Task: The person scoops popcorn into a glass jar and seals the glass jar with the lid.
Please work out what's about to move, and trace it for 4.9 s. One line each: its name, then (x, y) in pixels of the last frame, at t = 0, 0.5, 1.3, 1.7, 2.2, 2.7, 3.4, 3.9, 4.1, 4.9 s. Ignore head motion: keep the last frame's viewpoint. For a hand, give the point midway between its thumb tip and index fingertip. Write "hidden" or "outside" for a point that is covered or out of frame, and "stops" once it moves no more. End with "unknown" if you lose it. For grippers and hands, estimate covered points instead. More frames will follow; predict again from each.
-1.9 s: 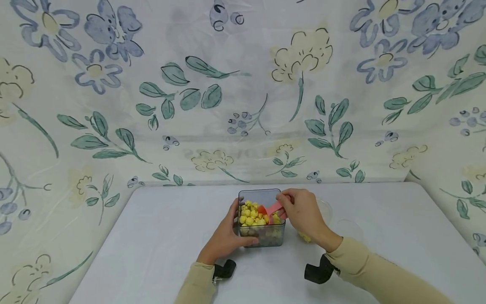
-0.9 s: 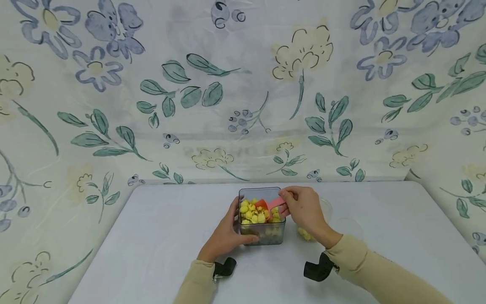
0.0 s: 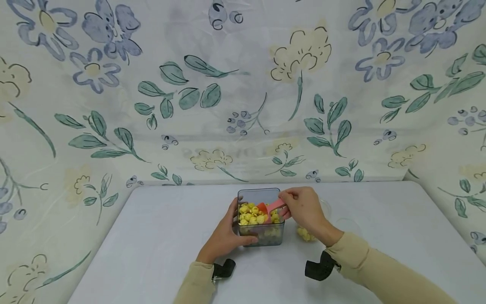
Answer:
pink plastic scoop: (267, 209) (266, 204) (270, 201) (270, 201) (272, 200) (273, 197) (279, 192) (287, 191) (292, 190) (307, 192)
right hand: (266, 195) (265, 185) (272, 181) (275, 181) (278, 181) (281, 179) (289, 176) (298, 175) (304, 176) (321, 178)

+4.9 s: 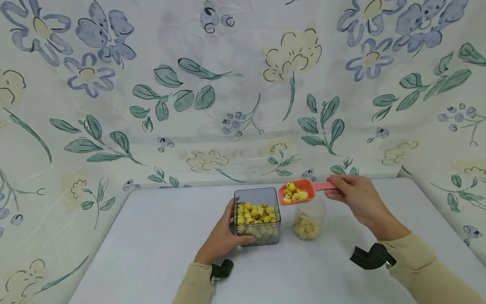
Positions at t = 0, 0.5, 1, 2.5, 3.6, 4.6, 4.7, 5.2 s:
pink plastic scoop: (302, 191) (313, 194) (322, 197) (331, 196) (332, 196) (323, 187) (321, 186) (307, 184)
right hand: (315, 177) (325, 180) (335, 183) (344, 181) (342, 181) (337, 173) (336, 172) (319, 171)

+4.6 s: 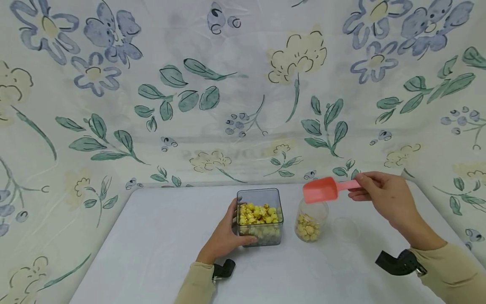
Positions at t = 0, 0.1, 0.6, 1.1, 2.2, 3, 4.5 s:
pink plastic scoop: (327, 189) (324, 188) (310, 186) (292, 189) (272, 197) (264, 208) (266, 209)
right hand: (341, 176) (339, 174) (323, 173) (302, 174) (263, 194) (255, 204) (261, 196)

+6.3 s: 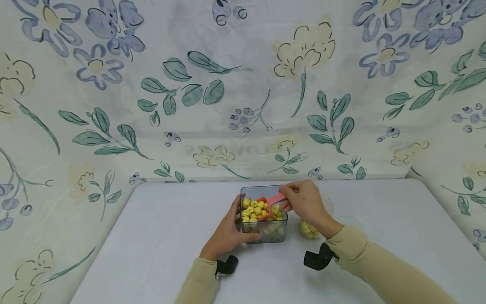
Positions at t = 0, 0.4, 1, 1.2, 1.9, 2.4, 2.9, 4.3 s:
pink plastic scoop: (267, 205) (267, 205) (266, 201) (266, 201) (265, 202) (264, 198) (264, 198) (277, 192)
right hand: (266, 188) (266, 187) (269, 181) (270, 180) (269, 182) (270, 182) (271, 181) (287, 177)

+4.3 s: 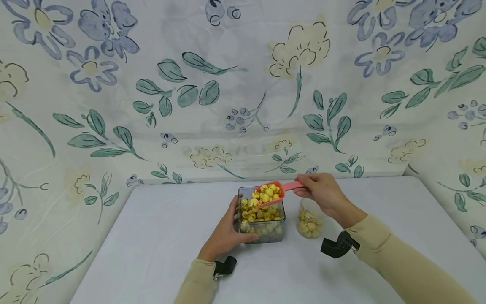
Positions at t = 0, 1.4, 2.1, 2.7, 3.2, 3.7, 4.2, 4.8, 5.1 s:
pink plastic scoop: (274, 193) (283, 194) (291, 199) (300, 201) (309, 201) (319, 201) (330, 200) (335, 200) (337, 200)
right hand: (284, 177) (297, 181) (305, 188) (316, 191) (327, 192) (337, 192) (348, 191) (354, 191) (355, 192)

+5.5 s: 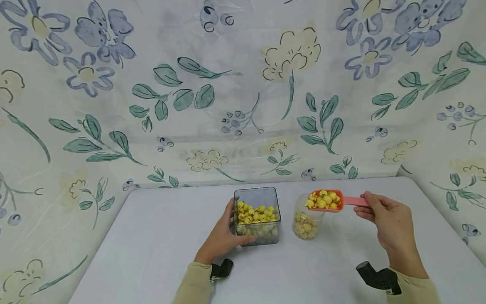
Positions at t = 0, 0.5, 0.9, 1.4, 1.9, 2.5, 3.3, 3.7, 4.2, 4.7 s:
pink plastic scoop: (333, 200) (333, 200) (333, 200) (334, 200) (334, 199) (334, 198) (336, 197) (336, 195) (335, 194) (330, 190)
right hand: (350, 191) (351, 190) (351, 189) (353, 187) (352, 186) (351, 183) (350, 181) (346, 181) stops

